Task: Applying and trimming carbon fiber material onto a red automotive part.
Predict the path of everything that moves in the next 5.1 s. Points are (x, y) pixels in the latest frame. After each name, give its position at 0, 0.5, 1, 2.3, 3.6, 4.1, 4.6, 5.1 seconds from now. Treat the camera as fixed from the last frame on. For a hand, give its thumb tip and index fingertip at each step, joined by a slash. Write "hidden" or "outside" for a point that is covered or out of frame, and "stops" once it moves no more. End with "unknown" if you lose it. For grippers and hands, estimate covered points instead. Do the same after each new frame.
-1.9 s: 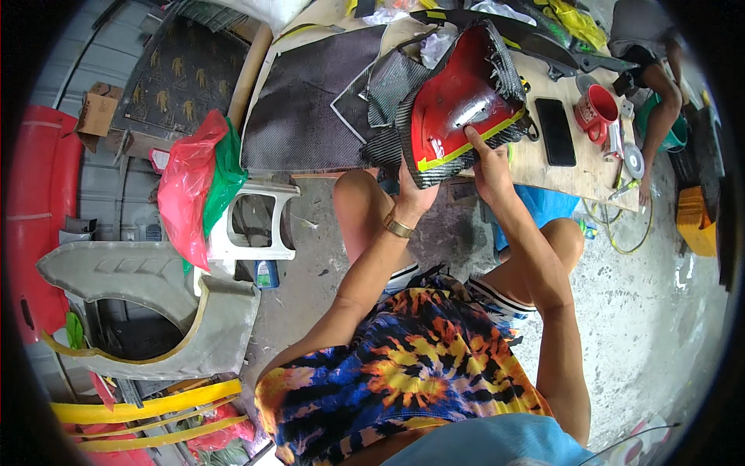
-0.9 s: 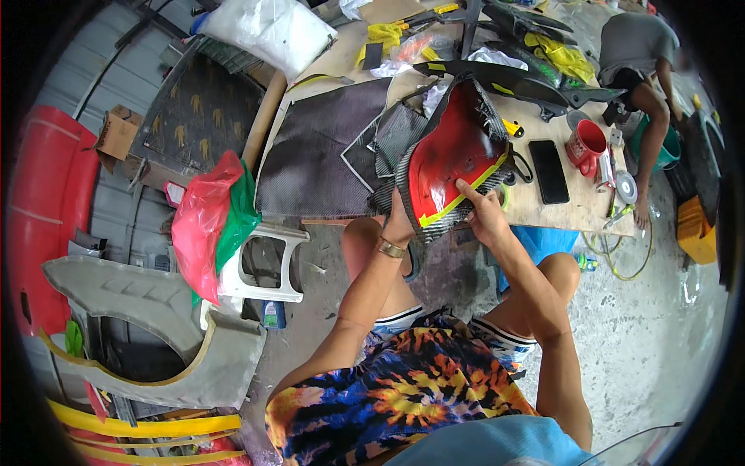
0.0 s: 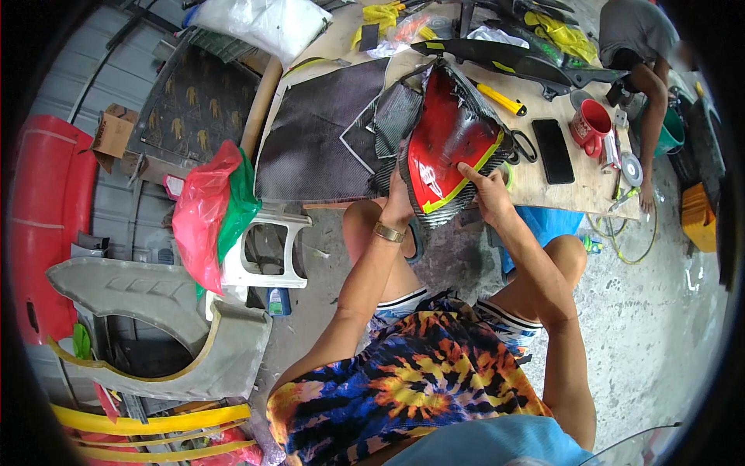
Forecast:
red automotive part wrapped in carbon fiber: (453, 142) (446, 148) (465, 132) (488, 118) (455, 133) (451, 141) (436, 169) (389, 157)
left hand: (404, 149)/(433, 140) (395, 136)/(429, 132) (411, 135)/(446, 125) (450, 164)/(443, 129) (405, 154)/(431, 142) (399, 138)/(421, 128) (368, 161)/(403, 153) (333, 169)/(360, 164)
right hand: (462, 166)/(460, 162) (456, 169)/(455, 164) (461, 166)/(457, 156) (484, 158)/(480, 148) (468, 160)/(464, 150) (466, 164)/(462, 154) (463, 177)/(460, 167) (415, 155)/(424, 138)

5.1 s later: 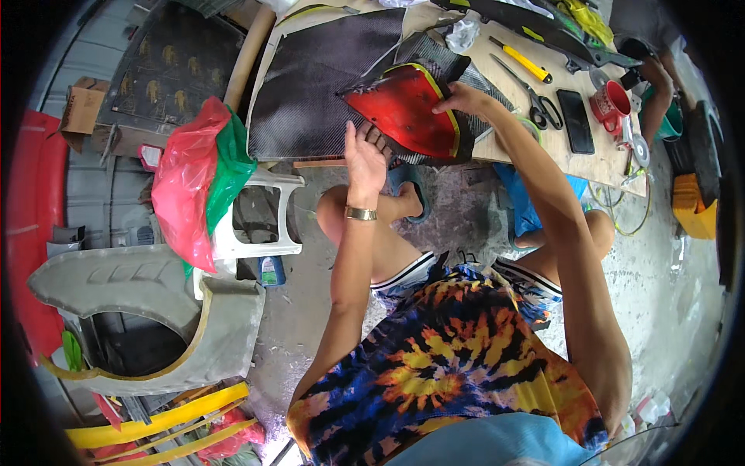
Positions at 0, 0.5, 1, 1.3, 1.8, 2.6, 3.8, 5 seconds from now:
left hand: (347, 123)/(376, 118) (354, 128)/(379, 123) (357, 143)/(365, 137) (329, 119)/(333, 117) (305, 72)/(320, 85) (332, 74)/(336, 65) (343, 78)/(360, 94) (346, 68)/(377, 87)
right hand: (434, 111)/(439, 94) (431, 112)/(439, 96) (499, 99)/(497, 94) (520, 124)/(516, 122) (524, 139)/(523, 131) (525, 145)/(525, 139) (475, 163)/(465, 144) (473, 101)/(438, 87)

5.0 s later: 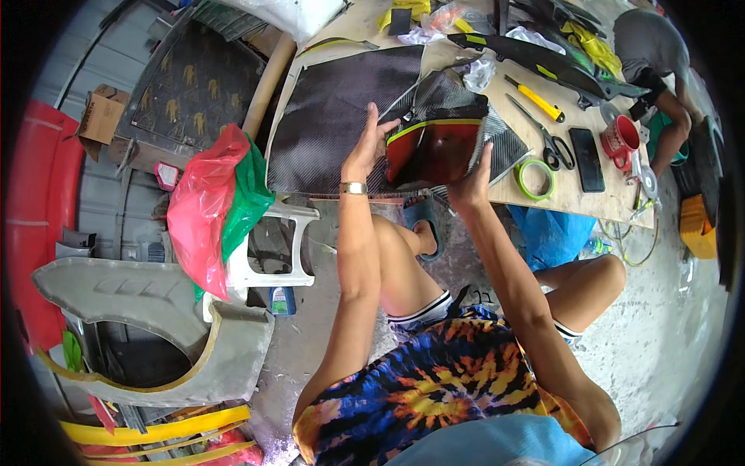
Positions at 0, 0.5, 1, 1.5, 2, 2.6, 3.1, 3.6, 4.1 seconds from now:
red automotive part wrapped in carbon fiber: (435, 144) (474, 129) (469, 93) (492, 31) (553, 31) (560, 153) (531, 175) (528, 150) (502, 131)
left hand: (367, 107)/(397, 127) (405, 126)/(428, 122) (412, 118)/(444, 99) (416, 66)/(462, 39) (483, 35)/(530, 33) (499, 133)/(537, 139) (503, 249)/(470, 176) (503, 203)/(457, 149) (475, 166)/(440, 126)
right hand: (489, 143)/(456, 129) (516, 113)/(486, 103) (530, 85)/(487, 66) (554, 58)/(514, 44) (605, 139)/(606, 114) (621, 174)/(596, 131) (575, 180)/(555, 151) (592, 149)/(560, 118) (587, 139)/(543, 106)

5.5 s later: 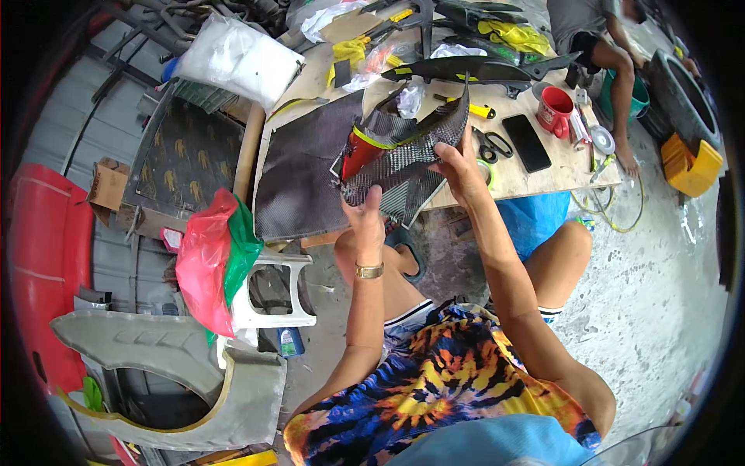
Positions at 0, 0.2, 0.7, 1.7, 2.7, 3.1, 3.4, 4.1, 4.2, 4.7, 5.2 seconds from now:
red automotive part wrapped in carbon fiber: (402, 148) (397, 150) (408, 164) (442, 206) (407, 189) (402, 166) (407, 143) (494, 132) (510, 132) (520, 243) (514, 263)
left hand: (380, 188)/(349, 167) (371, 186)/(343, 166) (383, 222)/(329, 186) (385, 271)/(380, 248) (382, 242)/(339, 210) (392, 195)/(358, 179) (397, 176)/(356, 152) (497, 147)/(462, 103) (512, 155)/(475, 105) (527, 255)/(523, 210) (524, 270)/(527, 232)
right hand: (436, 149)/(458, 110) (435, 149)/(458, 112) (459, 180)/(449, 129) (476, 207)/(467, 173) (478, 157)/(460, 149) (471, 137)/(449, 139) (472, 139)/(446, 146) (533, 151)/(493, 147) (547, 156)/(511, 145) (544, 268)/(512, 251) (525, 289)/(497, 273)

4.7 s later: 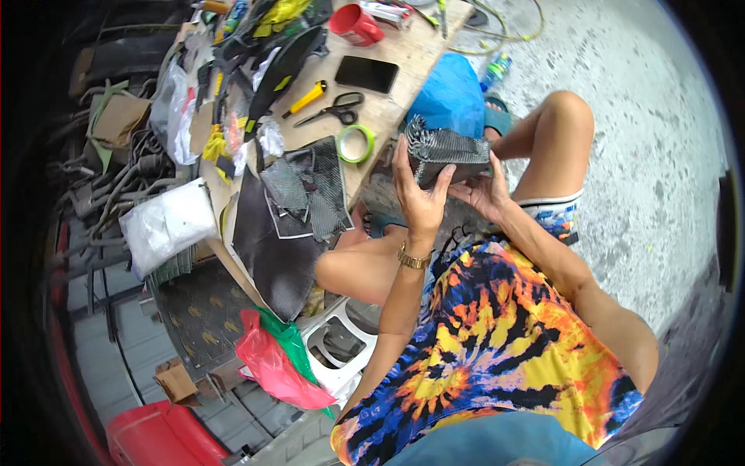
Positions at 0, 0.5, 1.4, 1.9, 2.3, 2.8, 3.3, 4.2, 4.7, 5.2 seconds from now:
red automotive part wrapped in carbon fiber: (446, 155) (466, 170) (468, 177) (476, 174) (473, 175) (471, 173) (466, 174) (434, 79) (449, 71) (445, 82)
left hand: (451, 166)/(405, 139) (470, 173)/(438, 143) (491, 201)/(468, 168) (505, 197)/(489, 162) (498, 204)/(474, 168) (489, 200)/(461, 165) (499, 191)/(472, 157) (476, 120)/(404, 62) (474, 106)/(434, 50) (463, 117)/(427, 68)
right hand: (494, 147)/(458, 160) (503, 174)/(469, 184) (507, 170)/(474, 170) (503, 171)/(470, 169) (509, 170)/(474, 169) (509, 168)/(476, 166) (500, 171)/(466, 171) (475, 38)/(435, 48) (479, 49)/(453, 59) (497, 63)/(477, 72)

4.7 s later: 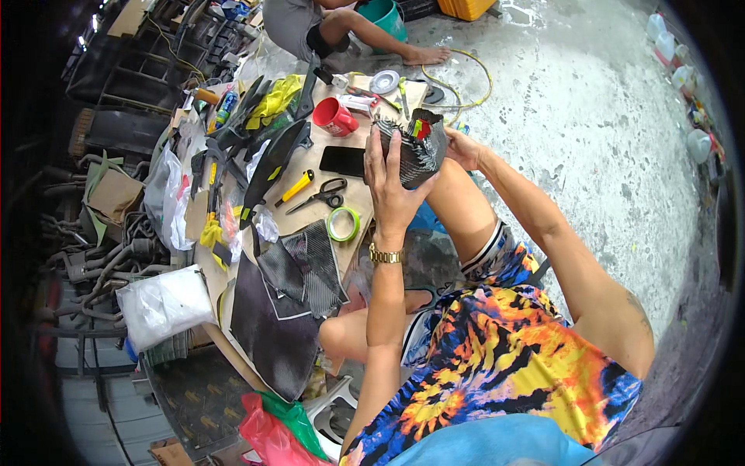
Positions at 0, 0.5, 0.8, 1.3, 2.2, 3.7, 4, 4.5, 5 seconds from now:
left hand: (435, 172)/(395, 131) (428, 184)/(392, 147) (431, 187)/(399, 150) (425, 183)/(401, 142) (426, 183)/(402, 140) (434, 187)/(411, 141) (434, 187)/(410, 143) stops
right hand: (437, 123)/(416, 137) (453, 132)/(438, 145) (465, 181)/(457, 193) (437, 187)/(433, 194) (439, 179)/(437, 189) (442, 184)/(438, 193) (442, 185)/(442, 196) stops

